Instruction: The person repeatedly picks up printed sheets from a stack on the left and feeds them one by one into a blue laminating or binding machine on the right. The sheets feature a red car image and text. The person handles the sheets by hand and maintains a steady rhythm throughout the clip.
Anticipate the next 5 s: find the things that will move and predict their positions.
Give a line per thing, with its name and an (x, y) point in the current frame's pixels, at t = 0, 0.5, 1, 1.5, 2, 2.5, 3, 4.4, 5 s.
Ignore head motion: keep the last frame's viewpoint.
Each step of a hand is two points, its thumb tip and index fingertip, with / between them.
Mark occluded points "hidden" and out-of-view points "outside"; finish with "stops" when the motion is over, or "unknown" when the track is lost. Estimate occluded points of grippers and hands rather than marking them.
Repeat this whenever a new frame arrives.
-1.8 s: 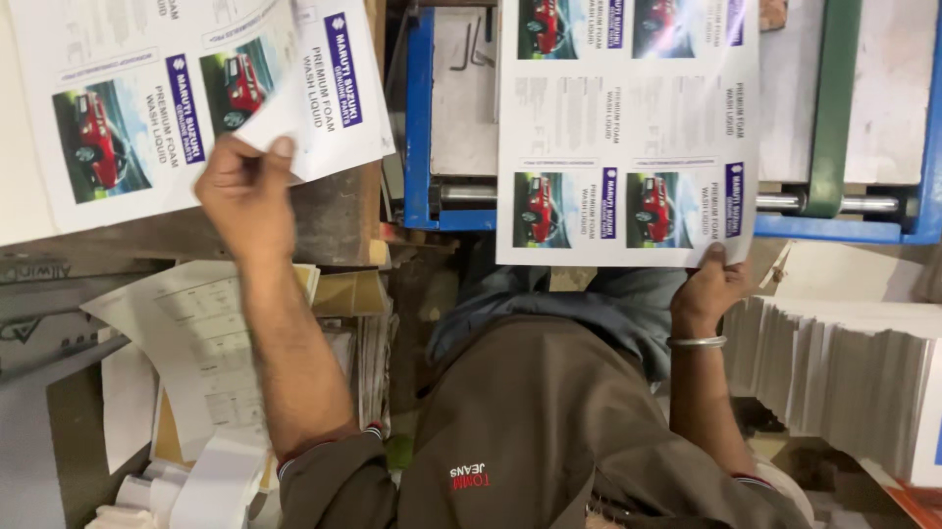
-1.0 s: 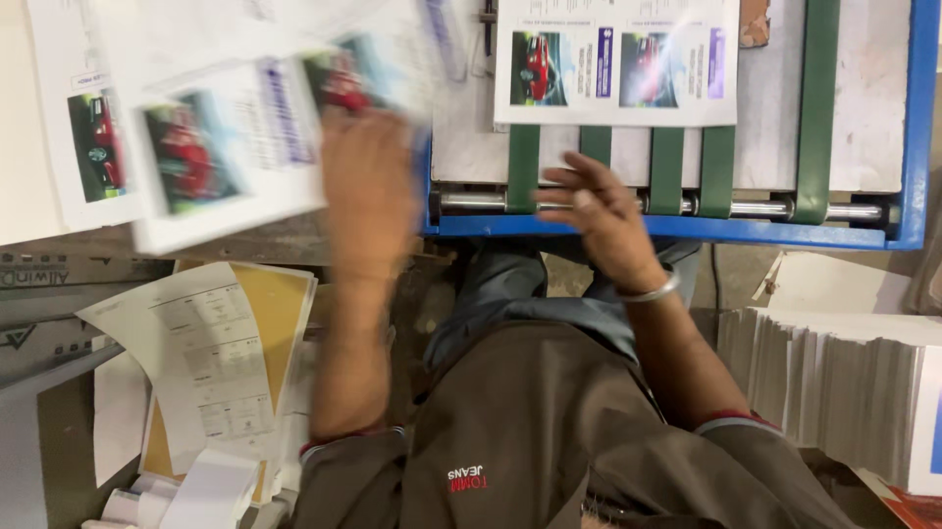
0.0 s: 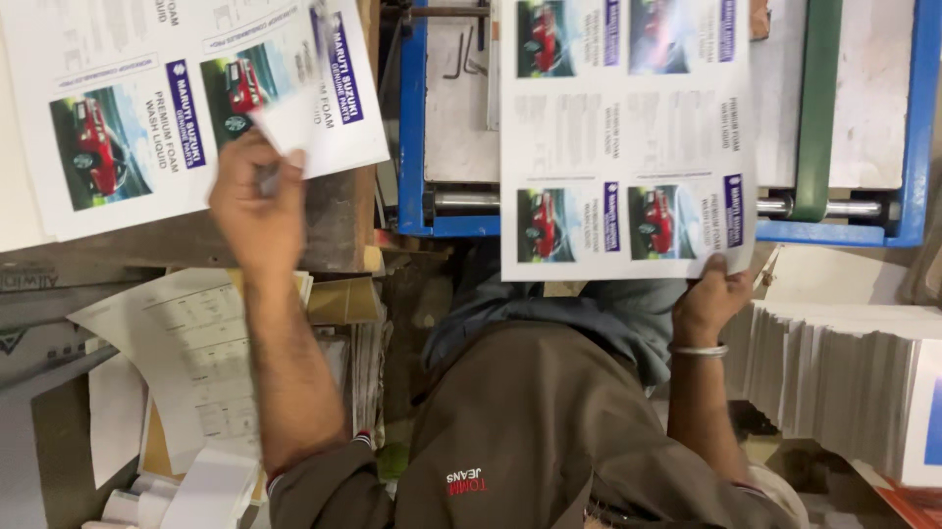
printed sheet with red cars: (629, 118) (612, 81) (645, 37) hidden hidden hidden hidden hidden hidden
printed sheet with red cars: (191, 88) (190, 109) (359, 148) (612, 93) (610, 108) (604, 65) (604, 65) hidden hidden
printed sheet with red cars: hidden hidden (111, 148) (186, 119) (188, 84) (197, 114) (372, 138) (603, 77) (603, 77)
printed sheet with red cars: hidden hidden hidden hidden hidden hidden (109, 145) (176, 100) (450, 106)
left hand: (301, 155)/(292, 159) (289, 151)/(285, 145) (527, 229)/(525, 183) (327, 154)/(319, 150) (349, 166)/(330, 148) (331, 177)/(318, 158) (526, 227)/(515, 169) (288, 147)/(275, 124) (491, 224)/(467, 160)
right hand: (715, 251)/(722, 234) (703, 187)/(693, 183) (574, 163)/(566, 137) (737, 162)/(749, 133) (720, 244)/(729, 222) (699, 191)/(700, 176) (559, 166)/(551, 134) (694, 176)/(683, 171) (610, 149)/(610, 129)

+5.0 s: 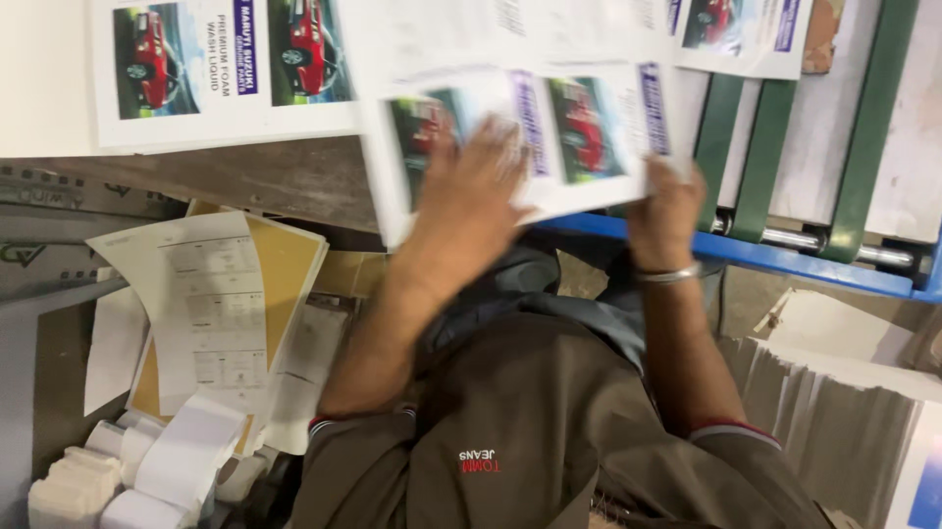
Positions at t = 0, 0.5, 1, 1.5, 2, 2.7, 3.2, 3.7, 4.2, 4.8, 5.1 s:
printed sheet with red cars: (508, 91) (678, 113) (669, 112) (670, 71) (670, 71) hidden hidden hidden hidden hidden hidden
printed sheet with red cars: (218, 66) (259, 44) (269, 27) (361, 81) (639, 110) (658, 131) (650, 88) (650, 88) hidden hidden hidden
printed sheet with red cars: hidden hidden hidden (157, 49) (157, 49) (270, 29) (250, 18) (520, 99) (676, 118) (670, 133) (656, 106)
printed sheet with red cars: hidden hidden hidden hidden hidden hidden hidden (215, 49) (250, 50) (262, 34) (246, 42)
left hand: (530, 212)/(517, 146) (379, 95)/(362, 95) (391, 97)/(373, 92) (476, 158)/(482, 131) (621, 517)/(681, 519) (390, 96)/(375, 97) (346, 50)/(349, 45) (610, 233)/(619, 180) (357, 83)/(352, 79) (357, 100)/(339, 78) (348, 100)/(336, 74)
right hand: (654, 159)/(656, 139) (760, 234)/(767, 214) (746, 232)/(751, 221) (634, 204)/(625, 178) (745, 197)/(758, 176) (726, 258)/(732, 244) (728, 204)/(720, 197) (669, 159)/(666, 134) (776, 207)/(793, 182) (759, 235)/(770, 213) (758, 190)/(755, 180)

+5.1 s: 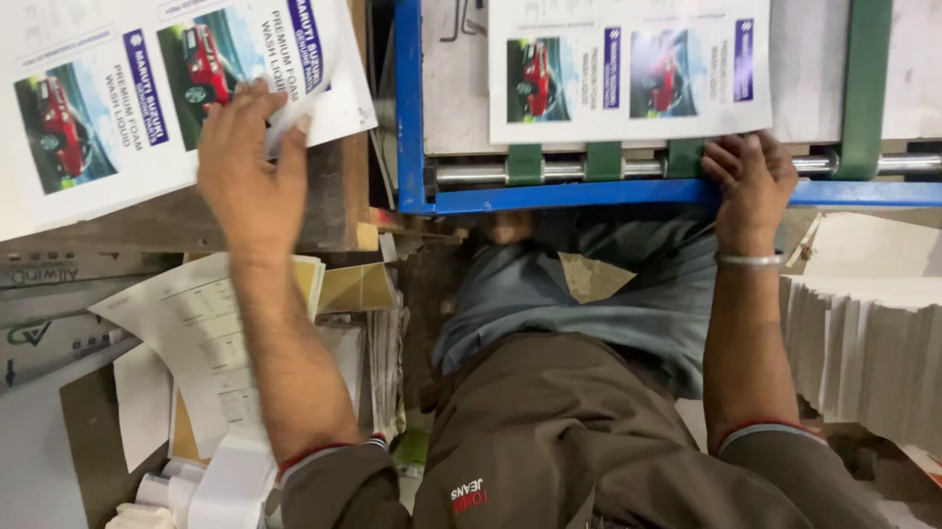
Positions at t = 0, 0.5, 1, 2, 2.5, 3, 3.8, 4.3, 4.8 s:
printed sheet with red cars: (630, 65) outside hidden hidden hidden hidden hidden hidden hidden
printed sheet with red cars: (177, 85) (474, 81) (674, 70) (654, 40) (654, 40) hidden hidden hidden hidden
printed sheet with red cars: hidden (136, 96) (184, 70) (122, 54) (529, 78) (679, 80) (647, 46) (647, 46) hidden
printed sheet with red cars: hidden hidden hidden (299, 52) (299, 52) (178, 66) (124, 51) (486, 59) (677, 74)
printed sheet with red cars: hidden hidden hidden hidden hidden hidden (308, 48) (308, 48) (185, 58)
left hand: (293, 123)/(274, 100) (554, 210)/(538, 136) (293, 105)/(277, 117) (219, 90)/(200, 59) (478, 184)/(451, 130) (280, 101)/(252, 117) (228, 86)/(214, 88) (523, 215)/(510, 146) (298, 103)/(273, 105)
right hand: (752, 137)/(750, 126) (614, 122)/(622, 83) (763, 144)/(775, 126) (735, 117)/(722, 112) (672, 117)/(683, 81) (773, 183)/(780, 166) (711, 164)/(703, 151) (635, 125)/(638, 96) (773, 170)/(785, 151)

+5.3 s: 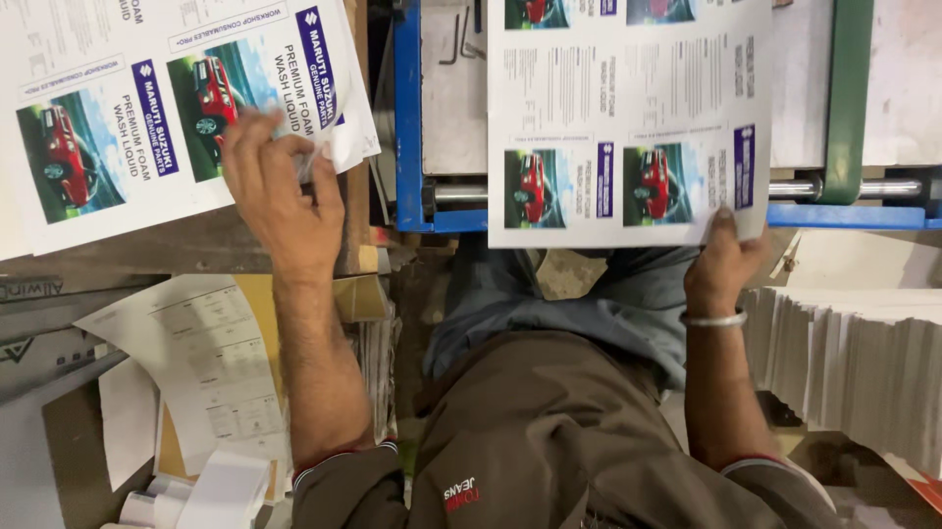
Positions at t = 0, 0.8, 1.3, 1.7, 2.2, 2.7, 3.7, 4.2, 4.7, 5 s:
printed sheet with red cars: (629, 96) (668, 34) hidden hidden hidden hidden hidden hidden hidden hidden
printed sheet with red cars: (174, 96) (408, 118) (657, 85) (626, 113) (621, 77) (657, 26) hidden hidden hidden hidden
printed sheet with red cars: hidden (108, 110) (180, 96) (176, 86) (174, 108) (345, 162) (621, 98) (581, 72) stops
printed sheet with red cars: hidden hidden hidden hidden hidden (94, 159) (131, 91) (157, 127) (371, 116) (550, 89)
left hand: (320, 157)/(304, 144) (522, 231)/(513, 177) (295, 140)/(286, 145) (321, 155)/(309, 146) (307, 147)/(288, 123) (534, 222)/(532, 177) (204, 131)/(196, 138) (244, 130)/(230, 144) (525, 185)/(531, 177) (412, 205)/(387, 166)
right hand: (726, 211)/(734, 200) (573, 170)/(569, 136) (753, 162)/(759, 143) (723, 244)/(727, 226) (706, 174)/(702, 161) (573, 162)/(563, 132) (725, 237)/(730, 217) (705, 185)/(701, 172) (571, 155)/(552, 137) (687, 126)/(694, 102)

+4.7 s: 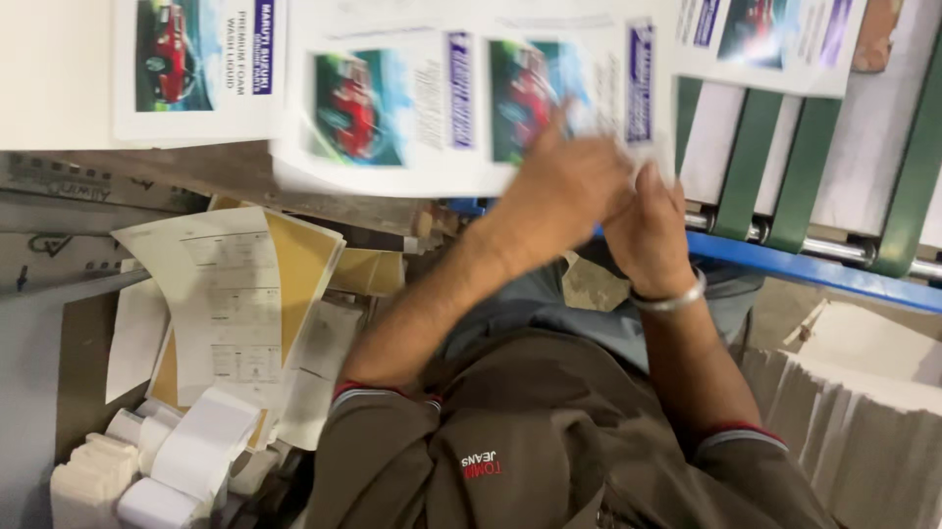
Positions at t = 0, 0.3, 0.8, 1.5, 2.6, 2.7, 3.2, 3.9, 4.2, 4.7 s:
printed sheet with red cars: (471, 85) (632, 105) (711, 133) (706, 93) hidden hidden hidden hidden hidden hidden
printed sheet with red cars: (194, 62) (194, 62) (300, 23) (302, 8) (743, 142) (719, 143) (702, 113) (827, 45) hidden hidden
printed sheet with red cars: hidden hidden hidden hidden (310, 11) (325, 11) (327, 25) (621, 115) (734, 130) (698, 146)
printed sheet with red cars: hidden hidden hidden hidden hidden hidden hidden (281, 61) (287, 53) (306, 21)
left hand: (603, 184)/(610, 178) (492, 178)/(478, 135) (398, 129)/(395, 109) (348, 104)/(340, 93) (383, 101)/(370, 101) (398, 117)/(390, 105) (401, 132)/(405, 114) (504, 169)/(487, 112) (396, 99)/(393, 84) (386, 122)/(374, 120)
right hand: (651, 167)/(634, 147) (758, 169)/(769, 148) (793, 269)/(808, 245) (730, 219)/(725, 206) (797, 263)/(815, 247) (780, 277)/(797, 264) (770, 215)/(760, 211) (720, 172)/(735, 143) (805, 219)/(821, 202) (752, 282)/(766, 267)

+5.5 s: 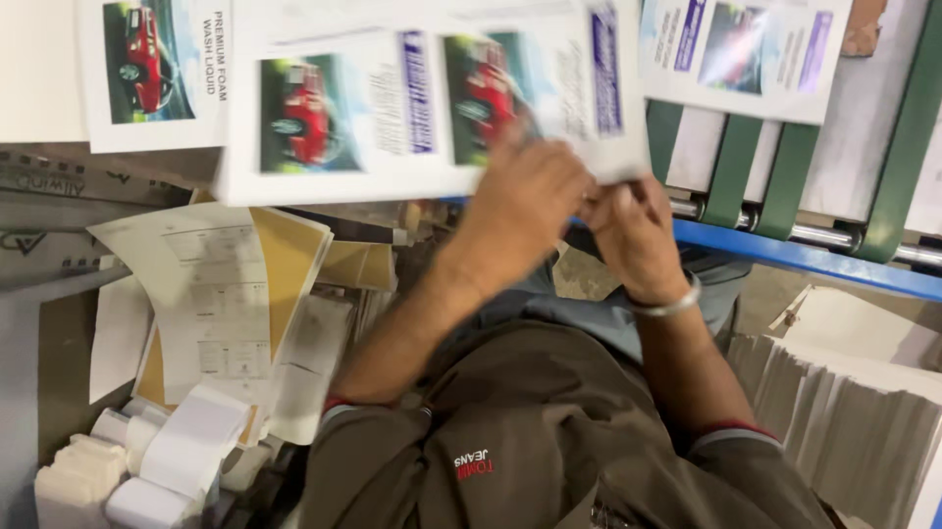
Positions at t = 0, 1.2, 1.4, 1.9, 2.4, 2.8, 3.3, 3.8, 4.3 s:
printed sheet with red cars: (434, 85) (733, 91) (727, 86) outside outside hidden hidden hidden hidden
printed sheet with red cars: (155, 71) (256, 15) (273, 29) (241, 70) (293, 49) (608, 94) (695, 99) (692, 47) hidden
printed sheet with red cars: hidden hidden hidden hidden hidden (253, 18) (222, 19) (178, 8) (596, 89)
left hand: (567, 185)/(574, 167) (356, 100)/(323, 102) (371, 103)/(346, 98) (375, 85)/(339, 73) (488, 80)/(499, 62) (420, 150)/(413, 119) (337, 121)/(315, 121) (294, 84)/(287, 81) (466, 168)/(457, 129)
right hand: (630, 182)/(617, 152) (771, 245)/(778, 230) (773, 218)/(767, 211) (713, 201)/(704, 188) (618, 155)/(595, 117) (744, 154)/(757, 134) (786, 199)/(801, 173) (707, 153)/(697, 142) (716, 159)/(724, 150)

